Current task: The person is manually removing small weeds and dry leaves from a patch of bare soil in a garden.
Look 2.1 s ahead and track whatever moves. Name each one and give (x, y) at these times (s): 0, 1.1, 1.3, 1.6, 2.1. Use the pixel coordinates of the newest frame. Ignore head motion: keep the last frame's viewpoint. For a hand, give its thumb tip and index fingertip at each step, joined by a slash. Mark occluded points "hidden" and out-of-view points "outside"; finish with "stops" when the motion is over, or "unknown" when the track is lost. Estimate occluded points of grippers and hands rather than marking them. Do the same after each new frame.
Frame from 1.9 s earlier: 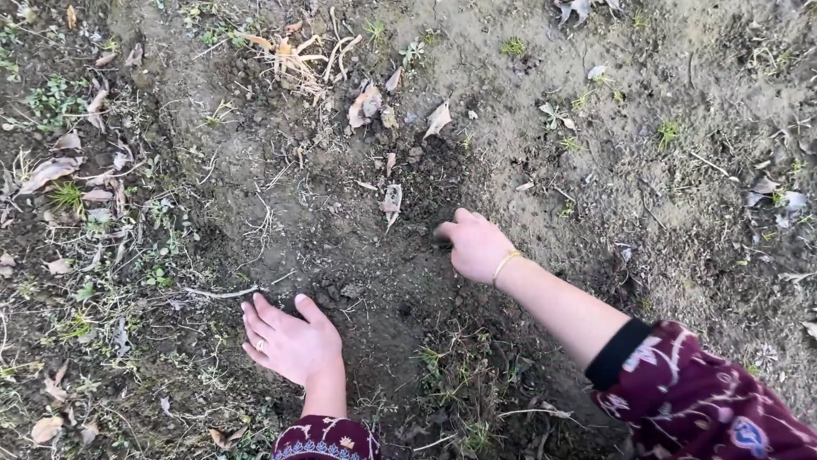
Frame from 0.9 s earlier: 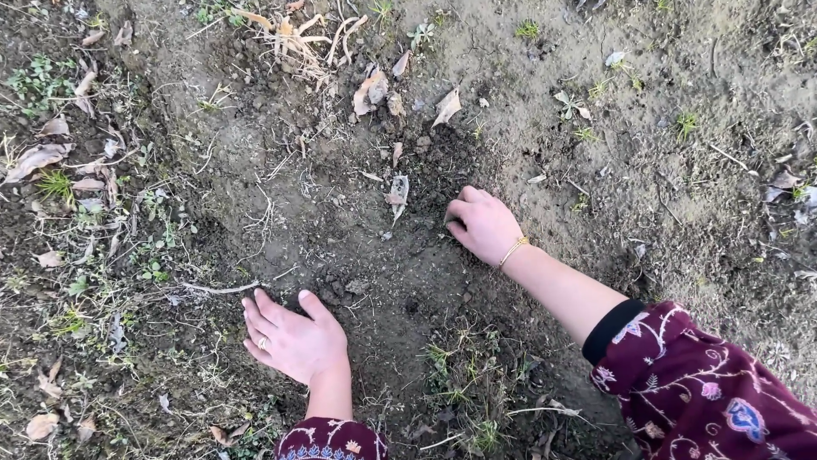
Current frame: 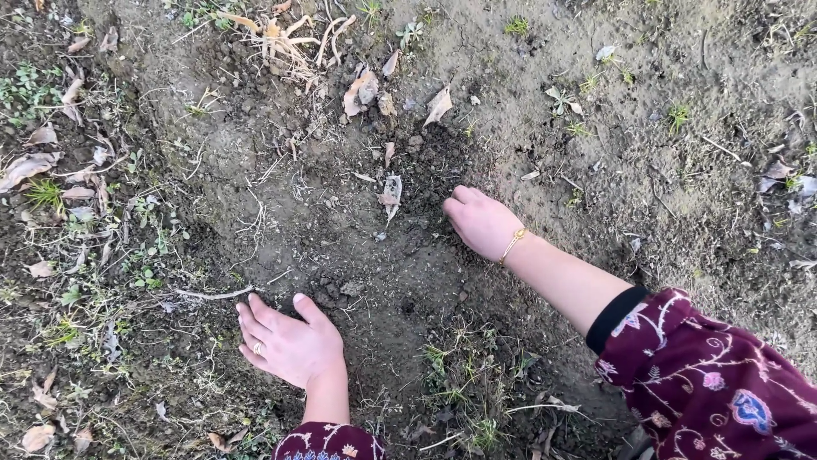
small uprooted grass weed: (449, 217) (448, 193) (468, 194) (471, 333) hidden
right hand: (450, 217)/(454, 216) (443, 203)/(443, 209) (460, 201)/(460, 192) (480, 339)/(464, 348) (585, 212)/(580, 210)

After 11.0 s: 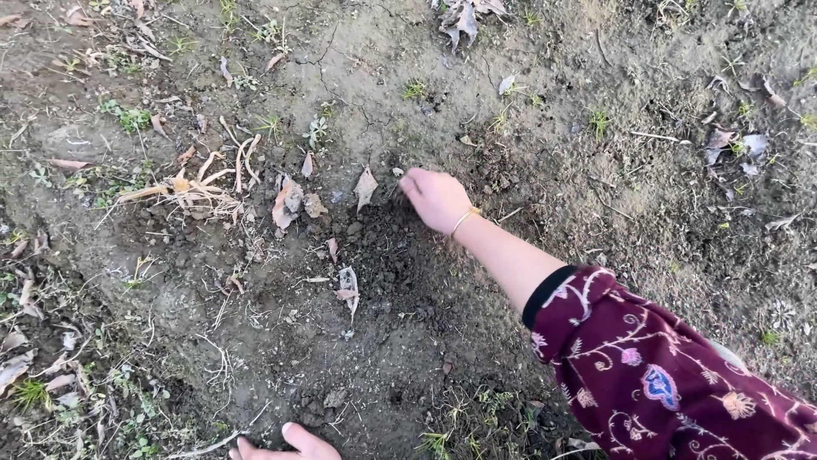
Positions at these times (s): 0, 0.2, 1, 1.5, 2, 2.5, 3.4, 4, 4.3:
thin pale weed stem: hidden hidden hidden (360, 251) (388, 264) (465, 419) hidden hidden hidden
right hand: (401, 185)/(409, 194) (424, 161)/(421, 182) (371, 247)/(369, 244) (359, 247)/(365, 253) (389, 238)/(402, 246) (457, 402)/(464, 403) (678, 228)/(677, 229) (688, 294)/(676, 292) (639, 309)/(620, 304)

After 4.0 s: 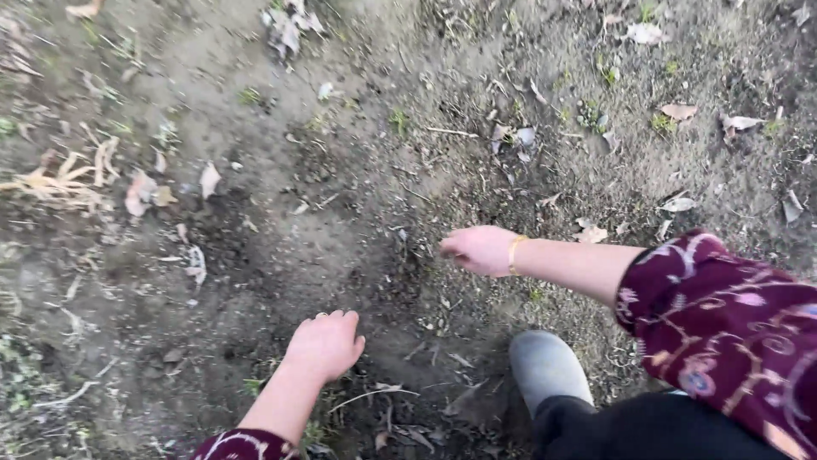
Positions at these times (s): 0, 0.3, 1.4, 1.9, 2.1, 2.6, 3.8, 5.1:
left hand: (363, 335)/(349, 328) (421, 302)/(419, 302) (460, 293)/(458, 286) (455, 302)/(454, 295) (454, 305)/(454, 298) (454, 304)/(452, 298) (454, 300)/(452, 294) (464, 296)/(452, 298)
right hand: (450, 263)/(447, 262) (435, 278)/(422, 275) (541, 210)/(541, 205) (551, 304)/(541, 287) (543, 302)/(538, 292) (539, 295)/(540, 292) (523, 241)/(532, 240) (527, 134)/(522, 133)

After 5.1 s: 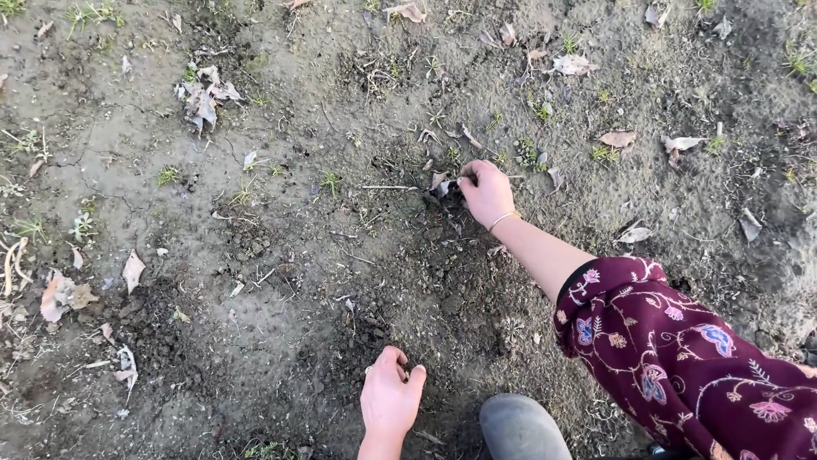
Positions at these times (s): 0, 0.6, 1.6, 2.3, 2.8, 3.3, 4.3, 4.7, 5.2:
clump of dry leaves and weed: (446, 187) (472, 201) (446, 263) stops
small grey dry leaf: (555, 178) (555, 178) (542, 163) hidden hidden hidden hidden hidden hidden
right hand: (466, 180)/(461, 179) (477, 192)/(484, 193) (558, 171)/(552, 154) (530, 167)/(529, 132) (514, 149)/(522, 157) (513, 152)/(523, 156) (513, 172)/(524, 153) (522, 152)/(518, 155) (534, 152)/(525, 161)

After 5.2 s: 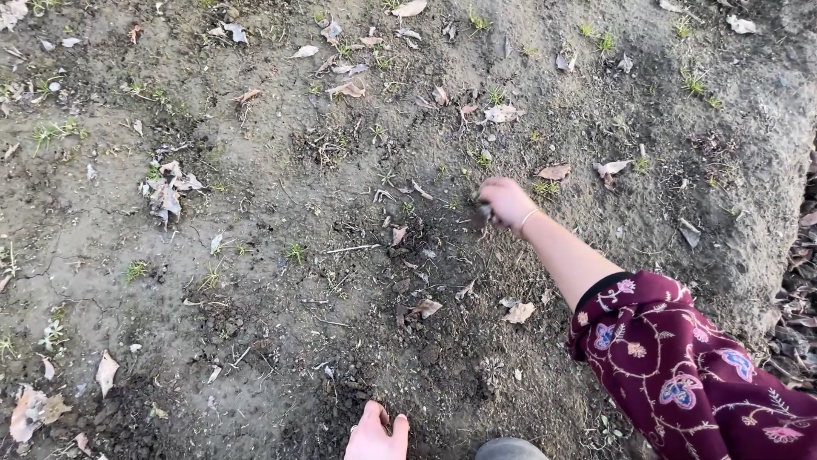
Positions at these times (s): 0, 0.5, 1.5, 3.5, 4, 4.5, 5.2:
green grass tuft with soil: (545, 189) (545, 189) (545, 189) (569, 183) (507, 273) (501, 353) hidden
right hand: (481, 195)/(474, 205) (445, 201)/(456, 211) (471, 198)/(478, 215) (585, 172)/(572, 187) (509, 256)/(492, 266) (490, 337)/(499, 332) (552, 278)/(551, 270)

